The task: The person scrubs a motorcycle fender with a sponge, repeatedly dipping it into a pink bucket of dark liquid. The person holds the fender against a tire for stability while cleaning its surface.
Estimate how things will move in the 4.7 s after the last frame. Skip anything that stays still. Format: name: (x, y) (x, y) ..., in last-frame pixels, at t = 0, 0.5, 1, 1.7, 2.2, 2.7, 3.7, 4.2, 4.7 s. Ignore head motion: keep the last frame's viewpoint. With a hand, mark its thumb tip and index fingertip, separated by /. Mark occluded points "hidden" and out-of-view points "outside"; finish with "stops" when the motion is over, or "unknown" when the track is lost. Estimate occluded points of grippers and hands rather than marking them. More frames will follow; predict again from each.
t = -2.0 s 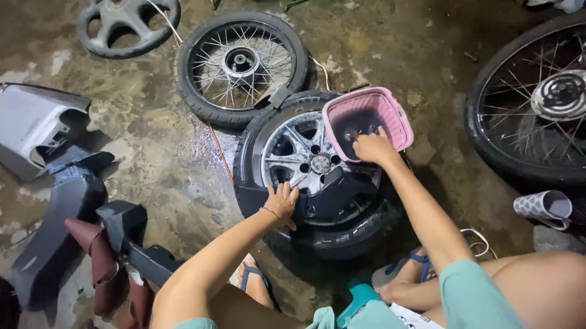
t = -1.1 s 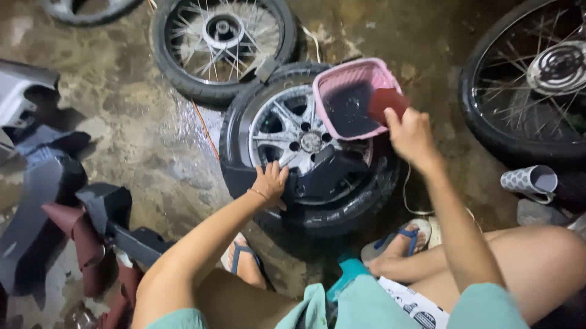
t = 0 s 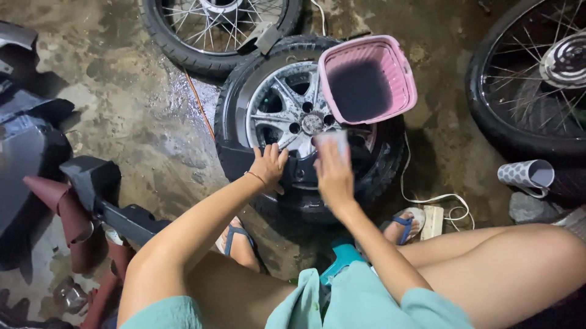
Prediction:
reddish-brown folded sanding pad: (331, 145) (308, 162) (315, 154) (332, 151) (324, 164) (324, 159) (335, 156) (330, 150) (326, 146)
right hand: (318, 159)/(322, 143) (302, 179)/(301, 162) (307, 169)/(307, 152) (319, 166)/(323, 148) (309, 179)/(315, 159) (312, 177)/(318, 157) (322, 172)/(329, 153) (315, 165)/(325, 146) (311, 161)/(320, 142)

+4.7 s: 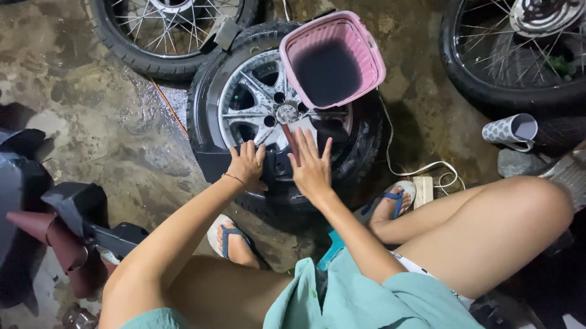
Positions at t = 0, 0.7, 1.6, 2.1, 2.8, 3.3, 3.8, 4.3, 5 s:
reddish-brown folded sanding pad: (299, 136) (308, 138) (344, 133) (349, 131) (308, 141) (311, 126) (307, 129) (314, 132) (282, 179)
right hand: (288, 154)/(293, 133) (298, 158)/(300, 135) (328, 144)/(340, 129) (333, 141)/(346, 126) (301, 159)/(304, 137) (300, 138)/(306, 118) (297, 141)/(301, 121) (303, 142)/(311, 120) (281, 196)/(277, 176)

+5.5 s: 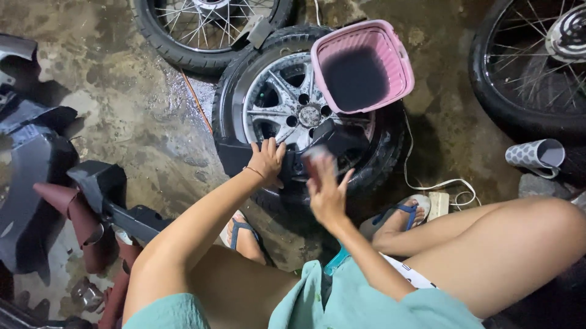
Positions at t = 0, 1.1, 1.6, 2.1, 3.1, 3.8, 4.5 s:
reddish-brown folded sanding pad: (317, 164) (382, 61) (342, 78) (364, 92) (306, 171) (330, 139) (335, 143)
right hand: (310, 180)/(316, 159) (369, 72)/(381, 63) (336, 75)/(350, 81) (356, 107)/(372, 122) (301, 209)/(297, 173) (312, 166)/(320, 133) (322, 156)/(328, 132)

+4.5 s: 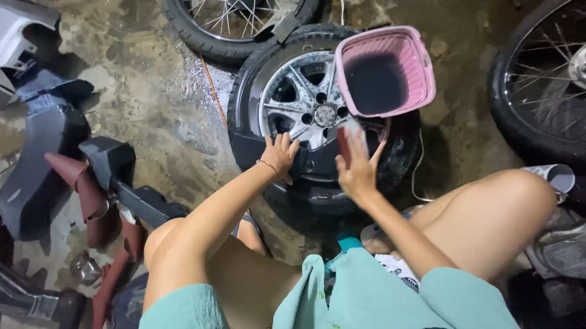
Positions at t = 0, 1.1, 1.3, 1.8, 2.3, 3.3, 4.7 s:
reddish-brown folded sanding pad: (351, 143) (343, 138) (332, 151) (339, 150) (343, 140) (346, 135) (351, 130)
right hand: (337, 154)/(345, 131) (333, 148)/(339, 125) (321, 165)/(323, 141) (320, 168)/(336, 142) (318, 158)/(337, 129) (330, 147)/(339, 125) (330, 140)/(346, 118)

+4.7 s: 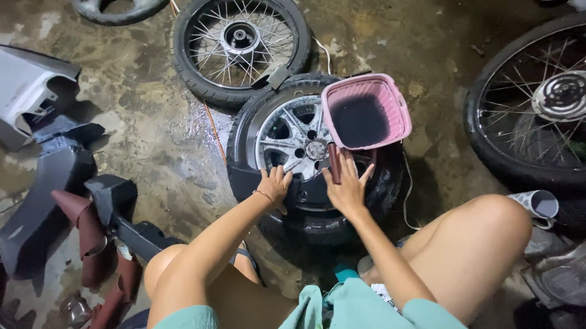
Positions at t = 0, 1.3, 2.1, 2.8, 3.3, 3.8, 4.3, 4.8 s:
reddish-brown folded sanding pad: (341, 162) (332, 175) (325, 192) (337, 186) (327, 196) (311, 205) (310, 202) (309, 198)
right hand: (322, 171)/(336, 152) (309, 189)/(326, 161) (300, 204)/(322, 177) (304, 196)/(335, 175) (295, 214)/(325, 186) (289, 228)/(308, 195) (293, 227)/(306, 195) (292, 222)/(304, 190)

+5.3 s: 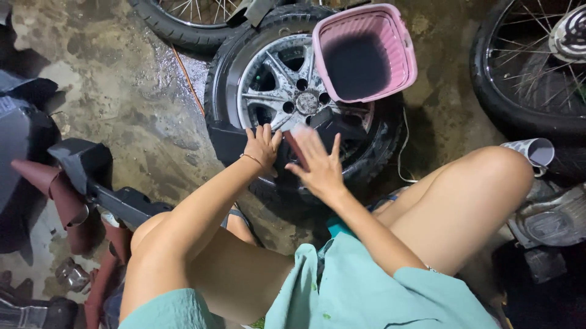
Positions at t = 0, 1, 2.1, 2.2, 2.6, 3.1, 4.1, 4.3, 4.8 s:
reddish-brown folded sanding pad: (301, 145) (325, 122) (317, 130) (307, 150) (324, 135) (304, 165) (320, 152) (328, 143) (314, 146)
right hand: (282, 168)/(293, 134) (300, 137)/(319, 105) (298, 142)/(310, 118) (292, 161)/(302, 133) (306, 143)/(321, 118) (292, 178)/(300, 153) (306, 162)/(319, 136) (313, 151)/(327, 128) (294, 163)/(309, 131)

